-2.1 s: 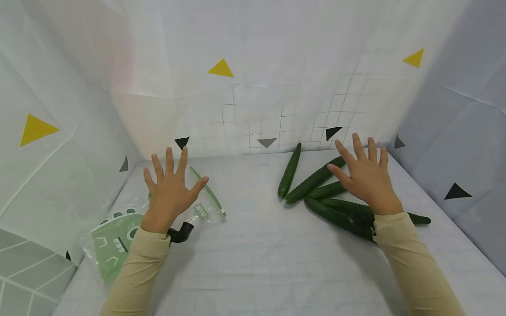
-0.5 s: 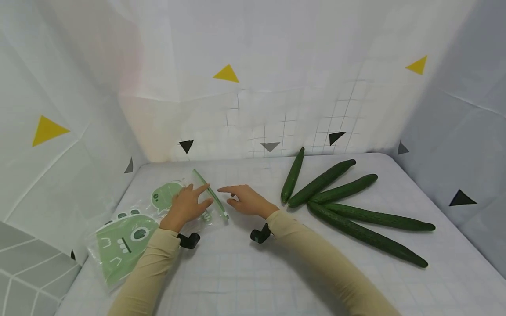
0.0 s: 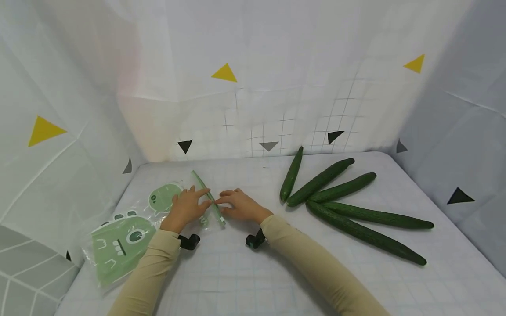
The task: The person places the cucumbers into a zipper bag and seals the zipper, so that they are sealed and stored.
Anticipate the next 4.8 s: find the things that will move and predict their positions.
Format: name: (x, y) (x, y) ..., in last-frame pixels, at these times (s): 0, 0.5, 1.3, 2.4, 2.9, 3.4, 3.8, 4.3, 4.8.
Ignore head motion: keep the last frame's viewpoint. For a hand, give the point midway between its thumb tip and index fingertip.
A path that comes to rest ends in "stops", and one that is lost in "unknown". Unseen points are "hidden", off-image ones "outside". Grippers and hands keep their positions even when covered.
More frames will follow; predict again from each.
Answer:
clear zipper bag with green dinosaur print: (153, 222) (152, 222) (157, 225) (163, 217) (162, 219) stops
left hand: (215, 195) (212, 196) (217, 205) (213, 217) stops
right hand: (222, 206) (222, 210) (215, 227) (223, 220) (224, 220) (240, 209) (278, 208) (322, 206) (345, 214)

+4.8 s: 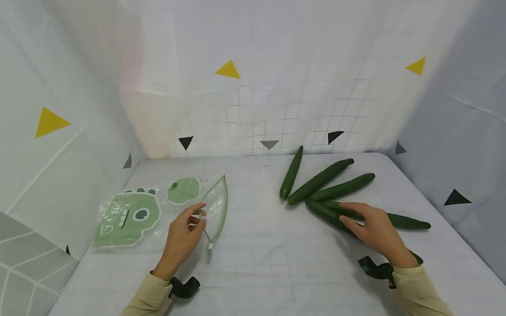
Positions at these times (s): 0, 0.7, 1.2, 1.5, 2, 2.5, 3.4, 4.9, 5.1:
long green cucumber: (361, 231) (361, 231) (364, 232) (363, 228) (354, 216) (337, 204) (292, 197) (232, 198) (224, 197)
right hand: (346, 213) (357, 225) (365, 234) (367, 228) (363, 219) (350, 206) (306, 199) (253, 200) (246, 201)

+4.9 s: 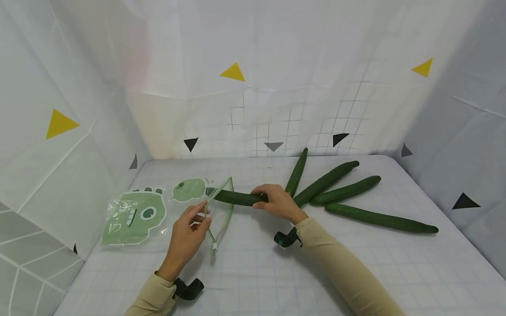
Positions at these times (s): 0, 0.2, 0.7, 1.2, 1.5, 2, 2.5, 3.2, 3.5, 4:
long green cucumber: (235, 198) (227, 197) (219, 199) (220, 203) (235, 203) (241, 206) (238, 202) (225, 201) (219, 200) (208, 197)
right hand: (257, 201) (249, 201) (240, 202) (242, 206) (263, 209) (272, 214) (270, 210) (256, 208) (251, 206) (243, 205)

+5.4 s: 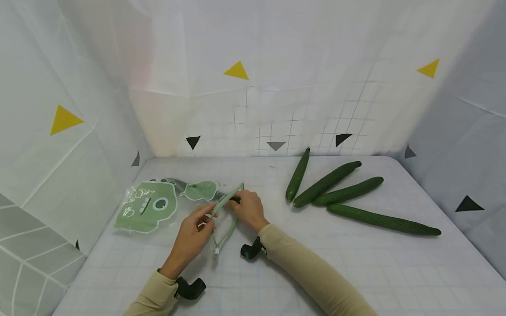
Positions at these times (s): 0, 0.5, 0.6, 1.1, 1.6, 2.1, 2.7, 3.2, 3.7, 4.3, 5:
right hand: (233, 202) (245, 203) (245, 204) (245, 205) (243, 202) (243, 201) (275, 190) (299, 196) (330, 190) (362, 197) (385, 216)

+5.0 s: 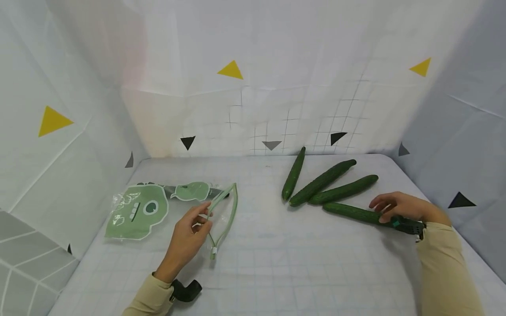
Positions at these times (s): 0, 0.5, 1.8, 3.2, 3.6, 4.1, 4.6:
long green cucumber: (376, 218) (375, 220) (364, 212) (362, 204) (354, 198) (337, 195) (322, 191)
right hand: (379, 214) (379, 220) (395, 216) (396, 211) (387, 206) (370, 203) (356, 198)

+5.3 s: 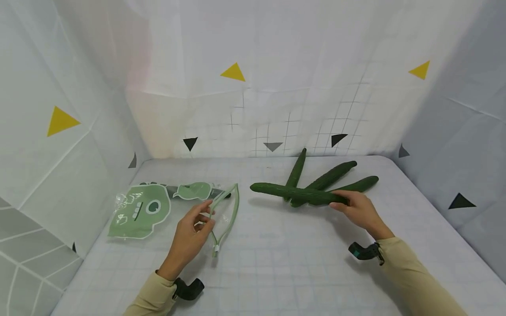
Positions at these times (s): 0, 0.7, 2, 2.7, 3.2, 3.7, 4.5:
long green cucumber: (301, 195) (275, 199) (247, 199) (238, 200) (225, 200) (216, 199) (202, 196)
right hand: (335, 199) (312, 202) (283, 203) (273, 204) (257, 205) (248, 205) (234, 202)

